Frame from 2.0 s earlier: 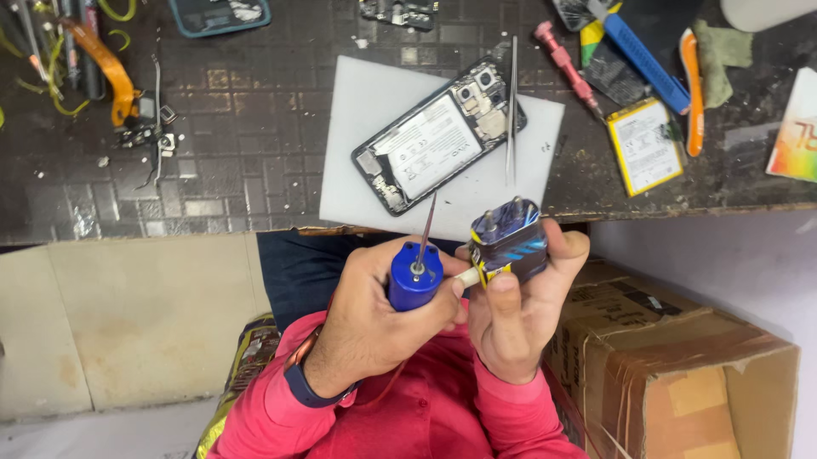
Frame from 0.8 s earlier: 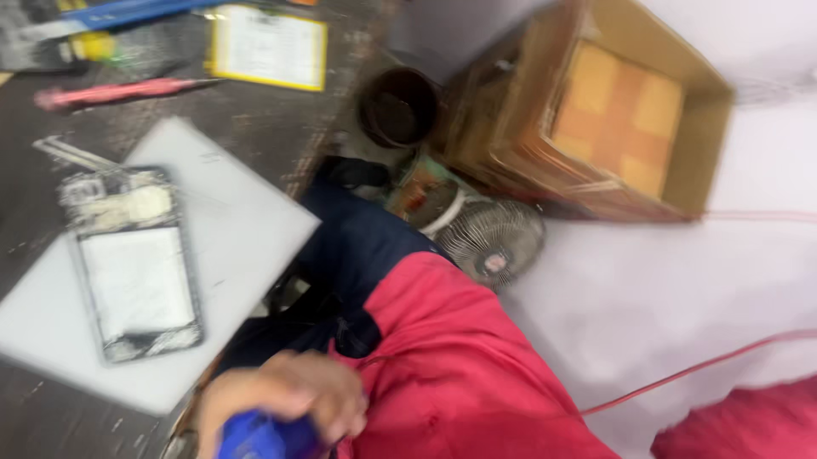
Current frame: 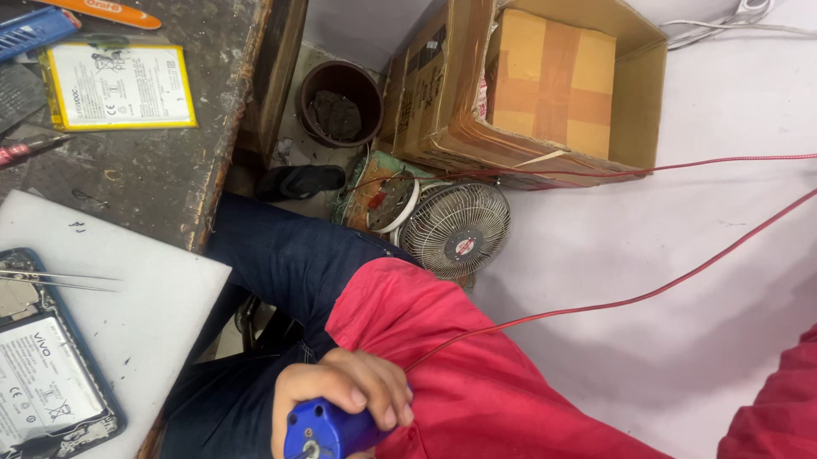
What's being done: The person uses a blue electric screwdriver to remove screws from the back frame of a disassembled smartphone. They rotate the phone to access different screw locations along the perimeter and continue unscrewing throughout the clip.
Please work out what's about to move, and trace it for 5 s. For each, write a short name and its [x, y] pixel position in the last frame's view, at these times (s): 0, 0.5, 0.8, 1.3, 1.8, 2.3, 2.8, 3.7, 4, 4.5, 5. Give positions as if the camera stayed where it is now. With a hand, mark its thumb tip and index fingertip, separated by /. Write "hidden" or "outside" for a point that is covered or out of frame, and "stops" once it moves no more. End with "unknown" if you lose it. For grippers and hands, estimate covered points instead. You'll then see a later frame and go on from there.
blue electric screwdriver: [325, 431] [341, 429] [344, 419] [337, 360] [308, 331] [225, 250] [324, 192] [349, 182] [356, 192] [366, 196] [369, 251]
disassembled smartphone frame: [45, 363] [45, 363] [45, 363] [45, 363] [45, 363] [45, 363] [45, 363] [33, 332] [41, 323] outside [215, 351]
metal tweezers: [54, 279] [54, 279] [54, 279] [54, 279] [54, 279] [54, 279] [73, 207] [116, 102] stops
red power cable: [625, 302] [611, 302] [598, 306] [484, 330] [446, 320] [469, 259] [517, 213] [509, 203] [514, 206] [523, 213] [540, 248]
left hand: [367, 457]/[347, 398] [385, 454]/[364, 390] [393, 437]/[373, 383] [369, 371]/[359, 339] [339, 344]/[309, 306] [199, 315]/[89, 328] [127, 264]/[110, 290] [125, 319]/outside [122, 316]/outside outside [128, 389]/[205, 274]
right hand: [431, 386]/[435, 355] [403, 434]/[415, 401] [438, 441]/[412, 398] [424, 346]/[413, 307] [361, 324]/[356, 250] [245, 270]/[206, 223] [323, 209]/[310, 171] [348, 199]/[337, 163] [354, 207]/[342, 173] [356, 213]/[350, 176] [372, 260]/[333, 231]

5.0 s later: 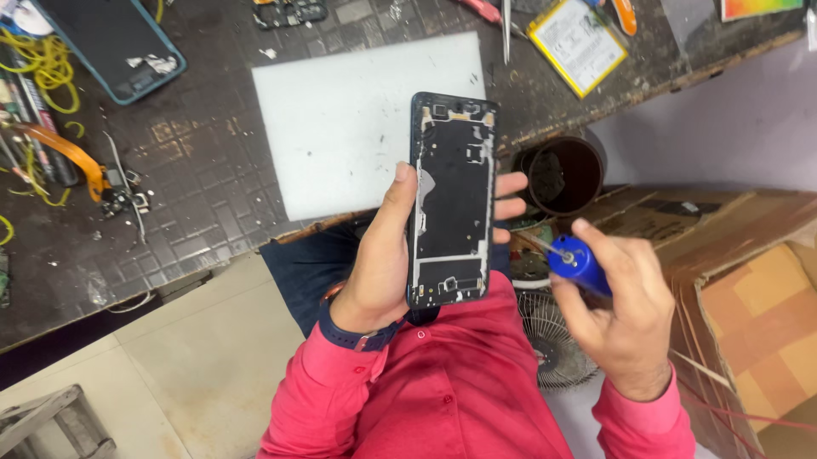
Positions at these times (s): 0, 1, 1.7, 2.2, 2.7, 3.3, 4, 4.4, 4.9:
blue electric screwdriver: [578, 263] [607, 274] [602, 278] [597, 280] [595, 283] [594, 285] [589, 291] stops
disassembled smartphone frame: [451, 200] [463, 266] [462, 265] [458, 262] [454, 255] [455, 254] [451, 250] stops
red power cable: [740, 411] outside outside outside outside outside outside outside hidden
left hand: [400, 160]/[493, 155] [463, 264]/[501, 240] [461, 263]/[501, 242] [456, 261]/[499, 243] [452, 254]/[492, 232] [449, 251]/[491, 232] [446, 248]/[487, 229] [444, 245]/[487, 229] [445, 240]/[490, 227]
right hand: [561, 271]/[584, 225] [602, 275]/[609, 252] [602, 278]/[603, 256] [596, 279]/[596, 258] [599, 280]/[595, 262] [601, 284]/[593, 264] [598, 291]/[586, 268] [597, 290]/[586, 269] [588, 290]/[586, 270]

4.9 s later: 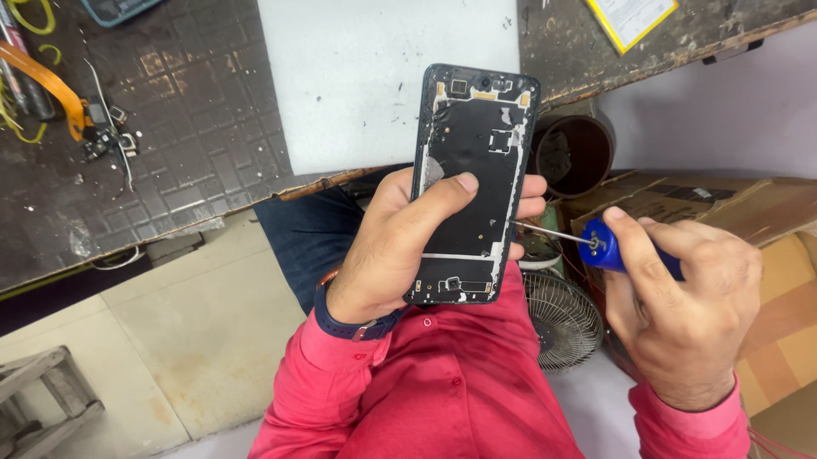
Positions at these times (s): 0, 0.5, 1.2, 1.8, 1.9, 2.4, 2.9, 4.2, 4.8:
blue electric screwdriver: [613, 249] [614, 247] [615, 248] [613, 249] [612, 250] [608, 253] [608, 257] [605, 259] [598, 272]
disassembled smartphone frame: [470, 185] [472, 182] [473, 175] [468, 171] [469, 169] [466, 167] [465, 162] [457, 157] [454, 150]
left hand: [466, 173]/[515, 165] [469, 167]/[519, 153] [471, 160]/[519, 143] [465, 157]/[515, 136] [463, 154]/[515, 137] [459, 152]/[511, 135] [456, 147]/[509, 130] [449, 146]/[501, 123] [443, 138]/[499, 114]
right hand: [612, 246]/[615, 220] [614, 253]/[617, 216] [616, 256]/[620, 215] [611, 257]/[616, 218] [612, 256]/[616, 217] [611, 257]/[613, 220] [609, 255]/[610, 224] [605, 255]/[607, 230] [602, 266]/[598, 240]

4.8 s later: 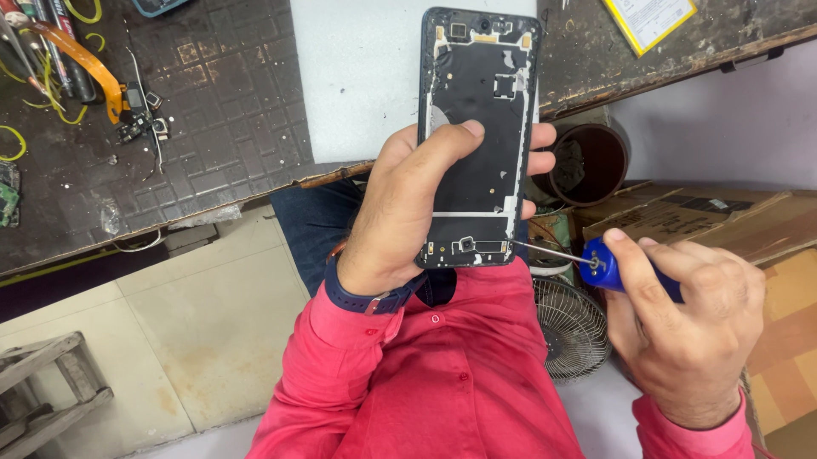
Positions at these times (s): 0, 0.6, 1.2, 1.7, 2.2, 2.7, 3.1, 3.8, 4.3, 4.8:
blue electric screwdriver: [610, 269] [600, 275] [587, 278] [581, 282] [592, 291] [571, 284] [569, 283] [559, 286] stops
disassembled smartphone frame: [477, 139] [450, 125] [413, 125] [406, 127] [398, 126] [398, 131] [396, 131] [391, 133] [386, 138] [386, 139]
red power cable: hidden hidden [731, 414] [729, 417] [724, 411] [718, 405] [721, 403] [714, 397] stops
left hand: [468, 125]/[523, 106] [440, 110]/[495, 83] [413, 117]/[464, 77] [407, 126]/[450, 75] [411, 129]/[445, 70] [412, 143]/[444, 81] [410, 139]/[441, 86] [404, 140]/[437, 89] [387, 145]/[424, 88] [387, 148]/[419, 83]
right hand: [614, 264]/[612, 237] [596, 280]/[603, 239] [579, 289]/[594, 241] [569, 296]/[581, 248] [572, 293]/[604, 249] [556, 291]/[579, 240] [557, 293]/[574, 240] [548, 296]/[565, 245] [543, 295]/[561, 246] [544, 291]/[568, 242]

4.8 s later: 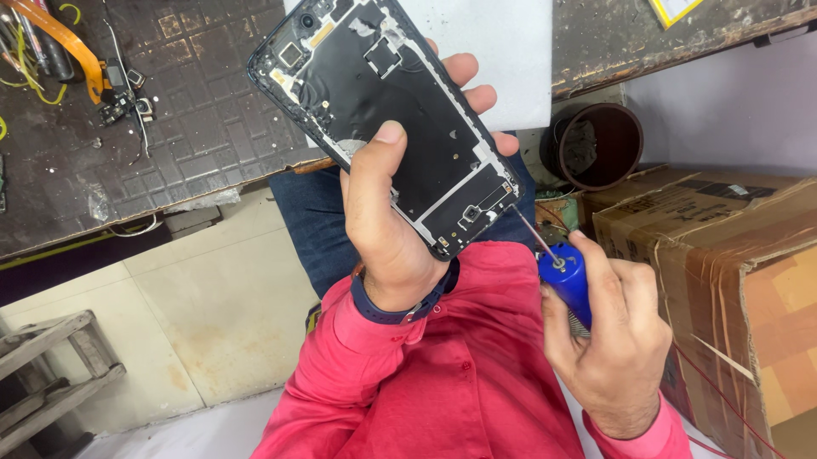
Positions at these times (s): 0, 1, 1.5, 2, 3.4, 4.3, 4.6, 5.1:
blue electric screwdriver: [567, 279] [557, 286] [553, 298] [556, 322] [535, 323] [533, 325] stops
disassembled smartphone frame: [386, 121] [393, 122] [380, 124] [396, 164] [426, 214] [424, 222] stops
red power cable: [725, 399] [712, 388] [701, 381] [713, 390] [704, 382] stops
left hand: [386, 131]/[423, 60] [396, 136]/[435, 66] [359, 156]/[412, 69] [312, 169]/[391, 141] [318, 190]/[421, 236] [310, 213]/[420, 233] [311, 215]/[422, 225] [312, 219]/[419, 224]
right hand: [552, 283]/[579, 233] [543, 292]/[564, 239] [537, 306]/[556, 256] [530, 322]/[562, 276] [516, 325]/[543, 271] [513, 327]/[535, 277] [514, 328]/[533, 277] [509, 328]/[527, 276]

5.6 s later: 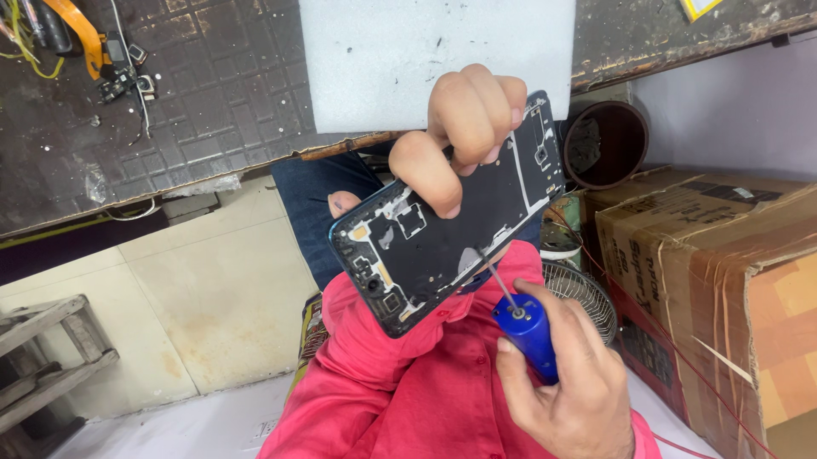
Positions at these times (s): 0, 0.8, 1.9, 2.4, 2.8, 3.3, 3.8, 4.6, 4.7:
blue electric screwdriver: [527, 333] [519, 337] [510, 342] [511, 342] [515, 339] [580, 306] [543, 302] [520, 307] [521, 306]
disassembled smartphone frame: [451, 214] [453, 205] [451, 200] [448, 202] [451, 202] [461, 168] [479, 148] [493, 138] [496, 141]
red power cable: [711, 385] [706, 387] [701, 388] [698, 388] [700, 389] [711, 395] [699, 378] [685, 364] [684, 364]
left hand: [328, 207]/[447, 217] [341, 203]/[456, 205] [340, 199]/[453, 197] [336, 198]/[452, 194] [345, 200]/[456, 197] [327, 140]/[474, 110] [355, 161]/[512, 103] [352, 118]/[548, 101] [355, 119]/[554, 104]
right hand: [506, 336]/[528, 284] [498, 342]/[517, 291] [489, 347]/[505, 296] [492, 346]/[505, 296] [493, 342]/[509, 291] [544, 302]/[575, 261] [515, 302]/[553, 257] [496, 310]/[528, 267] [495, 308]/[530, 264]

